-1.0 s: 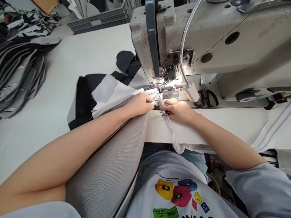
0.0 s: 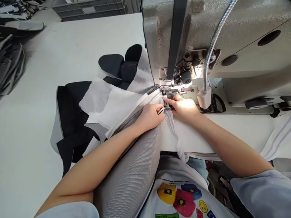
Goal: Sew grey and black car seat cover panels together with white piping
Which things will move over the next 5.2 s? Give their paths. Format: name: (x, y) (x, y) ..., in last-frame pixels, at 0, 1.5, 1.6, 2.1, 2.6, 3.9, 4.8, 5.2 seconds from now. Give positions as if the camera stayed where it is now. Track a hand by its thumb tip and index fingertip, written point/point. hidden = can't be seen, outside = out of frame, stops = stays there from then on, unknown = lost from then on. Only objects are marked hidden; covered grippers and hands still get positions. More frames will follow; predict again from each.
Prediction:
black and grey car seat cover: (111, 127) (113, 125) (112, 124) (111, 122) (113, 119) (112, 120) (81, 139) (82, 134)
white piping tape: (177, 142) (177, 141) (177, 140) (177, 141) (175, 141) (179, 142) (161, 157) (166, 142)
black-handled scissors: (216, 102) (216, 102) (216, 102) (216, 102) (216, 102) (216, 102) (207, 106) (185, 119)
left hand: (162, 114)/(165, 114) (160, 112)/(165, 108) (160, 111)/(165, 108) (162, 119)/(159, 104) (157, 112)/(163, 106) (157, 106)/(161, 102) (140, 136)/(140, 130) (136, 117)/(137, 122)
right hand: (170, 108)/(165, 98) (171, 110)/(165, 99) (171, 109)/(165, 98) (171, 105)/(166, 97) (169, 106)/(164, 98) (221, 122)/(219, 114) (208, 116)/(213, 115) (193, 130)/(183, 116)

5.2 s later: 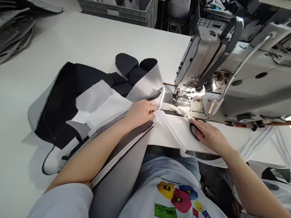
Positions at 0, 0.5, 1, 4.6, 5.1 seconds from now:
black and grey car seat cover: (105, 118) (101, 125) (102, 126) hidden (120, 111)
white piping tape: (177, 138) (176, 129) (176, 130) (262, 151) (262, 151)
black-handled scissors: (190, 122) (168, 128) (166, 126) (219, 119) (219, 119)
curved grey fabric panel: hidden hidden hidden outside (268, 194)
left hand: (155, 112)/(153, 116) (156, 109)/(159, 114) (160, 111)/(163, 113) unknown
right hand: (199, 131)/(191, 118) (170, 133)/(167, 127) (169, 131)/(166, 127) outside unknown

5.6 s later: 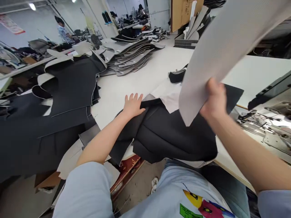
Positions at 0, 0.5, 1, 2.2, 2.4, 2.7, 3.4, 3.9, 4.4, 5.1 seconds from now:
black and grey car seat cover: (173, 130) (163, 122) (147, 128) (143, 119) (140, 115) (139, 114) (151, 112) (167, 99) (167, 99) (172, 106)
curved grey fabric panel: (223, 51) (193, 96) (182, 118) (190, 122) (187, 123) (185, 132) (194, 135) (191, 137) (189, 138) (201, 152)
left hand: (145, 109)/(143, 95) (132, 96)/(134, 99) (162, 91)/(162, 84) (181, 119)/(181, 106) (178, 120)/(180, 106) (173, 122)/(179, 119) (177, 111)/(175, 109) (220, 117)/(226, 111) (224, 113)/(227, 110) (234, 129)/(232, 124)
right hand: (204, 84)/(201, 83) (201, 109)/(200, 109) (164, 162)/(162, 162) (192, 132)/(190, 128) (203, 137)/(198, 131) (199, 155)/(192, 142) (215, 144)/(196, 140) (206, 160)/(202, 161) unknown

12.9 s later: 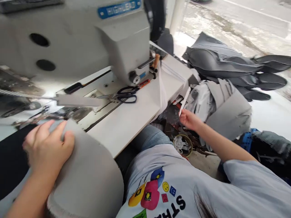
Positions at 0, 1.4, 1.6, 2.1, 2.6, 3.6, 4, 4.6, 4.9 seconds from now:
black and grey car seat cover: (13, 160) outside outside outside outside outside outside outside outside
curved grey fabric panel: (86, 179) (90, 185) (89, 184) (90, 187) (66, 200) (62, 214) (82, 200) (81, 198) (77, 201)
white strip with black edge: (185, 101) (120, 133) (121, 133) (120, 140) (134, 104) (106, 155) (105, 155) (107, 154) (98, 152)
left hand: (73, 132)/(69, 118) (67, 134)/(68, 123) (67, 134)/(68, 123) (69, 135)/(66, 125) (109, 179)/(111, 162) (58, 141)/(59, 128) (68, 132)/(66, 124) (68, 132)/(69, 123) (69, 126)/(73, 126)
right hand: (178, 110)/(180, 115) (142, 149)/(133, 156) (141, 167)/(134, 163) (129, 143)/(116, 150) (123, 132)/(117, 130) (91, 154)/(76, 137) (92, 153)/(79, 137) (96, 150)/(88, 140) (97, 173)/(93, 174)

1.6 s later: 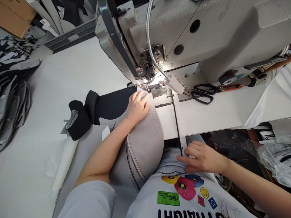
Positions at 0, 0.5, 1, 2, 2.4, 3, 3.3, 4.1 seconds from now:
black and grey car seat cover: (102, 118) (102, 117) (104, 118) (102, 111) (104, 116) (104, 114) (104, 112) (106, 113)
curved grey fabric panel: (143, 142) (143, 145) (134, 142) (130, 148) (139, 149) stops
white strip with black edge: (180, 124) (176, 129) (229, 110) (160, 132) (160, 132) (161, 132) (158, 126) hidden
left hand: (147, 102)/(149, 94) (148, 103)/(148, 95) (155, 151)/(161, 140) (143, 104)/(145, 95) (149, 101)/(148, 94) (149, 101)/(150, 95) (150, 97)/(150, 98) (150, 110)/(149, 101)
right hand: (186, 167)/(179, 157) (182, 137)/(170, 135) (195, 129)/(191, 124) (152, 124)/(150, 107) (153, 124)/(151, 108) (156, 123)/(155, 113) (153, 141)/(151, 140) (156, 157)/(153, 154)

